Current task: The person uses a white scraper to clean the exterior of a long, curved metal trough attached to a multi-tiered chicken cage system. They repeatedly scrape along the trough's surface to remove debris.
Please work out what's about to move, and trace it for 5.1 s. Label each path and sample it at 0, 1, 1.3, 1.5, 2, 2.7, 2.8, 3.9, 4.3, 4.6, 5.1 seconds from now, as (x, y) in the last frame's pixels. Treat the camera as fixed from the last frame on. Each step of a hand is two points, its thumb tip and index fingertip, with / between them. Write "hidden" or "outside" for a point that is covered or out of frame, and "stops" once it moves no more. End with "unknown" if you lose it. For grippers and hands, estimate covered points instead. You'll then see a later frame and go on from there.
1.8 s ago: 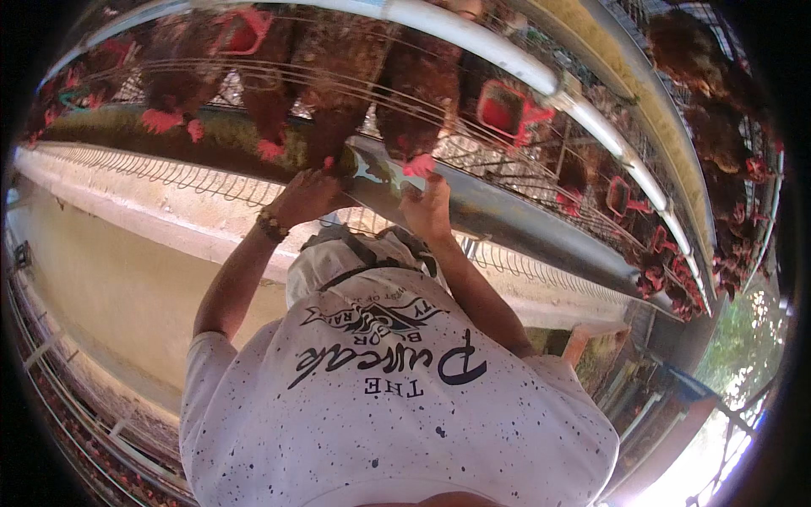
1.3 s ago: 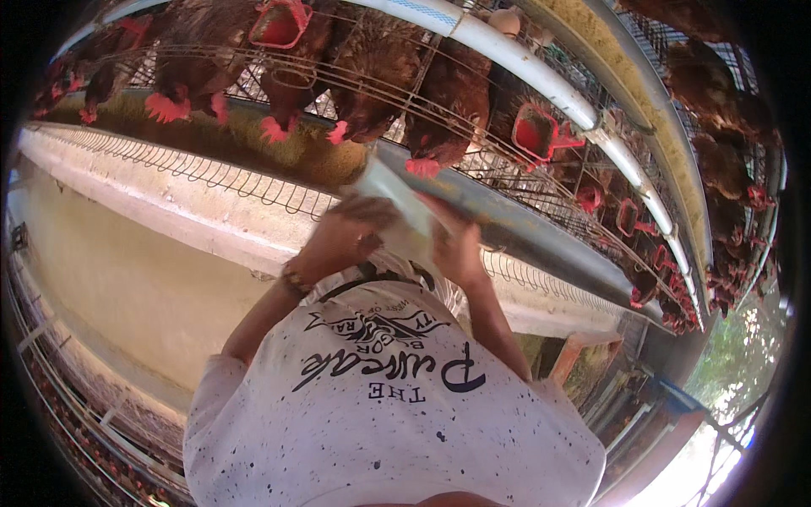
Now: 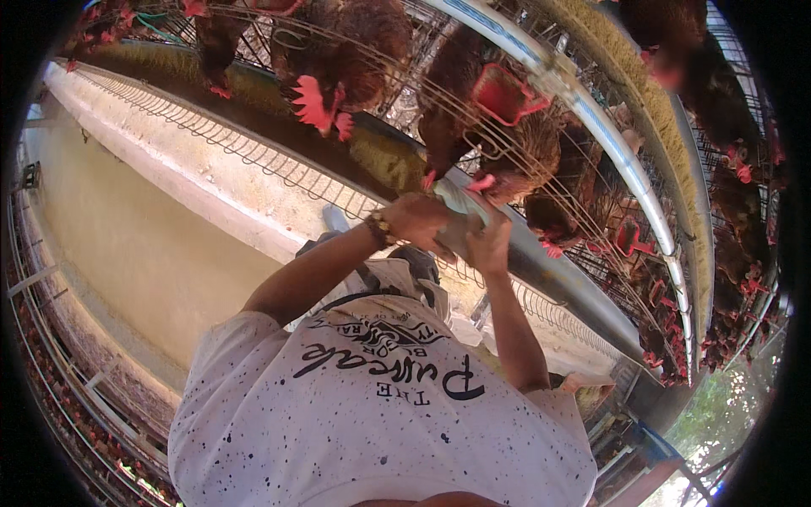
white curved plastic scraper: (459, 218) (500, 250) (437, 204) (356, 153) (492, 240) (408, 183) (391, 173) (463, 216) (310, 128) (238, 109) (408, 178)
left hand: (445, 263)/(448, 221) (473, 269)/(472, 247) (427, 226)/(423, 206) (340, 169)/(329, 152) (456, 257)/(456, 237) (380, 207)/(371, 187) (357, 197)/(351, 177) (438, 236)/(407, 223) (287, 154)/(269, 144) (222, 121)/(225, 93) (367, 196)/(353, 184)
right hand: (470, 209)/(467, 189) (514, 260)/(516, 236) (459, 207)/(458, 184) (372, 147)/(369, 125) (510, 250)/(502, 219) (422, 192)/(420, 163) (395, 181)/(396, 154) (487, 223)/(478, 194) (325, 129)/(322, 106) (255, 115)/(256, 93) (431, 185)/(423, 158)

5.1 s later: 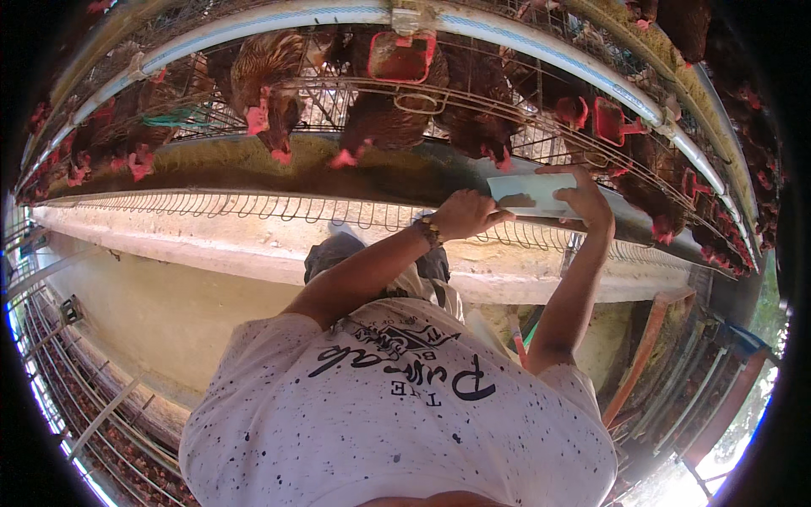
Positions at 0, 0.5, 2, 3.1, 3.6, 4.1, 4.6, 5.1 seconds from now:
white curved plastic scraper: (532, 195) (357, 166) (263, 174) (242, 162) (372, 183) (235, 161) (147, 172) (270, 176)
left hand: (504, 221)/(479, 212) (315, 191)/(304, 188) (267, 204)/(261, 181) (252, 197)/(242, 176) (349, 224)/(345, 197) (240, 192)/(242, 170) (148, 192)/(143, 176) (259, 207)/(262, 192)
right hand: (555, 196)/(537, 174) (369, 161)/(376, 139) (283, 169)/(266, 144) (253, 157)/(240, 137) (392, 183)/(378, 155) (243, 156)/(233, 137) (156, 174)/(155, 156) (280, 177)/(275, 152)

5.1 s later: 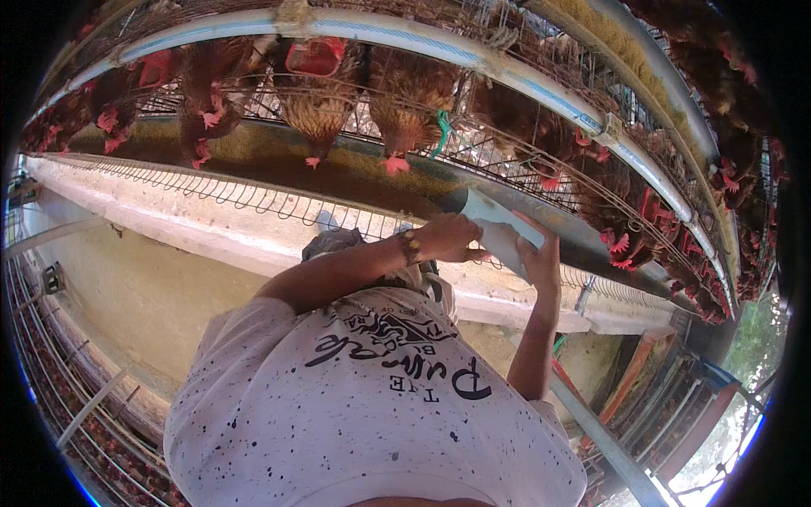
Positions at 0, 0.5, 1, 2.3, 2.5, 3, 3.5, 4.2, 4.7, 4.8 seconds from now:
white curved plastic scraper: (502, 232) (378, 173) (318, 173) (249, 169) (280, 169) (289, 160) (245, 130) (154, 197) (189, 190) (208, 175)
left hand: (482, 257)/(469, 238) (390, 219)/(383, 196) (307, 205)/(299, 185) (231, 179)/(233, 166) (196, 161)/(195, 151) (208, 110)/(195, 121) (196, 118)/(202, 122) (155, 207)/(162, 186) (180, 212)/(194, 204) (179, 214)/(191, 211)
right hand: (517, 237)/(512, 212) (399, 182)/(399, 163) (334, 177)/(334, 160) (259, 166)/(267, 145) (297, 176)/(305, 151) (298, 155)/(308, 135) (243, 135)/(264, 114) (160, 191)/(149, 178) (195, 184)/(188, 169) (218, 172)/(213, 152)

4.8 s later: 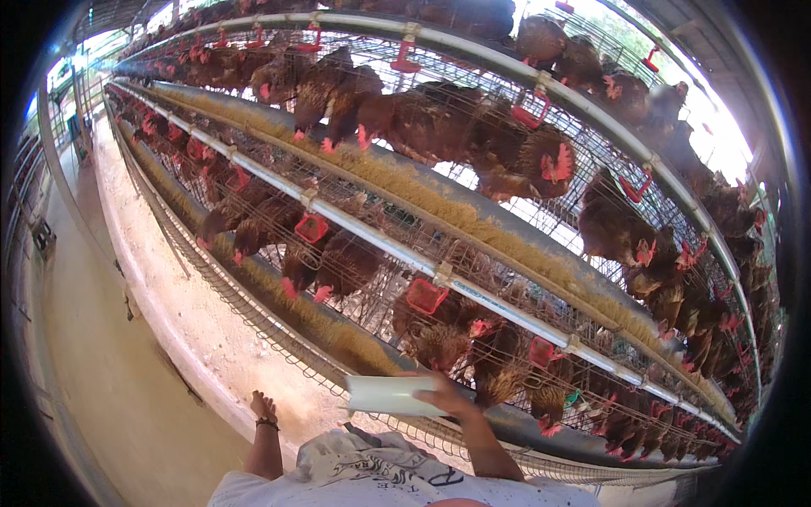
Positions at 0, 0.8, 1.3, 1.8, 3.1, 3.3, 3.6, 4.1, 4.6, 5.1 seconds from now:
white curved plastic scraper: (394, 395) (504, 428) (428, 394) (340, 333) (251, 350) (280, 357) (431, 401) (405, 385) (267, 289) (333, 342)
left hand: (259, 386)/(266, 389) (477, 445)/(483, 423) (404, 407)/(399, 387) (310, 318)/(301, 305) (217, 347)/(238, 338) (229, 348)/(234, 354) (257, 424)/(257, 426) (226, 386)/(247, 395) (220, 410)/(235, 420) (267, 332)/(276, 311)
right hand: (414, 398)/(403, 379) (516, 432)/(516, 417) (431, 387)/(437, 373) (344, 335)/(347, 324) (254, 347)/(260, 331) (293, 364)/(294, 342) (451, 415)/(451, 393) (425, 391)/(417, 370) (279, 294)/(279, 277) (351, 353)/(351, 331)

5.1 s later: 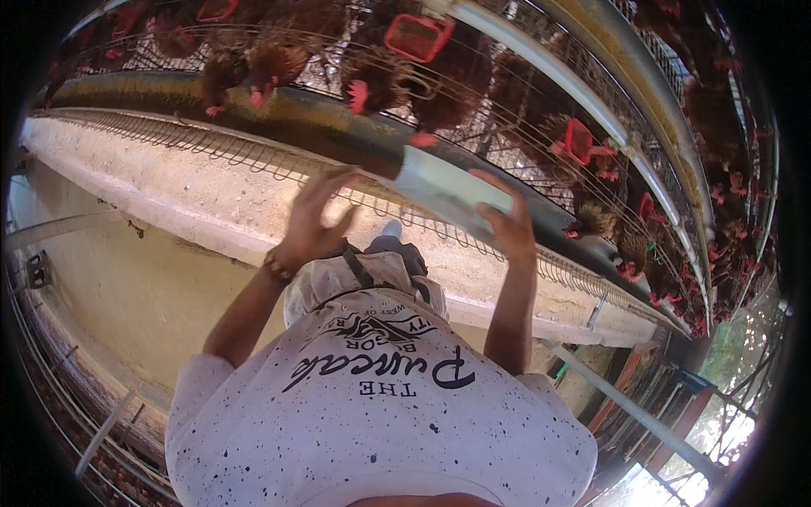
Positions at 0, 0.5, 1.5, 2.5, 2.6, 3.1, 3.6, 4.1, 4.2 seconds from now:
white curved plastic scraper: (451, 194) (566, 242) (325, 144) (363, 151) (341, 145) (505, 216) (416, 171) (258, 109) (244, 107)
left hand: (355, 209)/(360, 178) (546, 258)/(529, 248) (298, 168)/(293, 146) (334, 164)/(324, 152) (309, 158)/(301, 142) (475, 236)/(458, 220) (412, 208)/(399, 185) (250, 148)/(236, 129) (241, 147)/(229, 127)
right hand: (483, 210)/(472, 176) (581, 254)/(576, 229) (353, 149)/(346, 126) (384, 150)/(387, 146) (361, 145)/(366, 137) (522, 217)/(515, 197) (436, 168)/(426, 148) (254, 108)/(257, 97) (251, 107)/(253, 95)

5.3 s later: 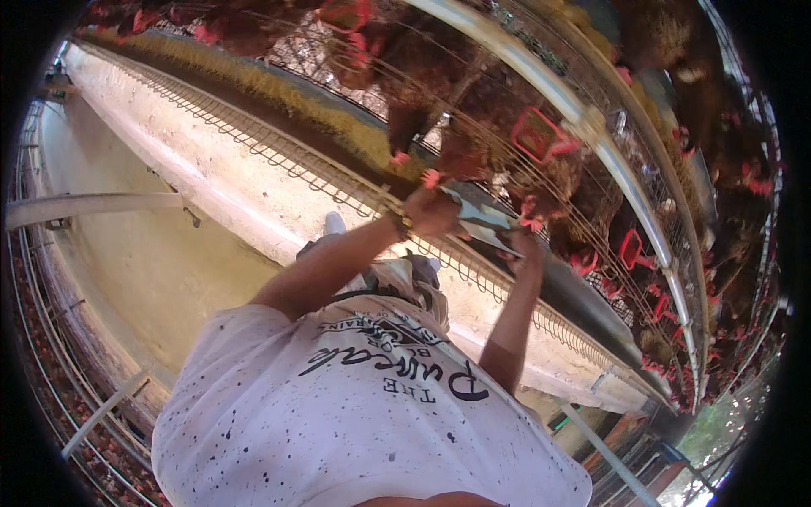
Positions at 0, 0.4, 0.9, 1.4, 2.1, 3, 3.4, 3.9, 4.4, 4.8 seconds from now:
white curved plastic scraper: (484, 224) (385, 174) (538, 278) (444, 200) (466, 221) (444, 196) (459, 203) (374, 158) (246, 103) (413, 184)
left hand: (461, 235)/(442, 219) (356, 182)/(343, 164) (510, 292)/(496, 267) (420, 224)/(401, 201) (440, 240)/(431, 215) (404, 219)/(396, 186) (429, 226)/(414, 197) (334, 160)/(316, 147) (223, 116)/(225, 96) (378, 198)/(364, 183)
right hand: (503, 226)/(508, 227) (410, 174)/(418, 160) (553, 283)/(555, 264) (463, 198)/(465, 183) (492, 230)/(493, 208) (471, 193)/(475, 182) (484, 207)/(483, 192) (385, 157)/(395, 143) (261, 100)/(266, 86) (433, 192)/(431, 163)

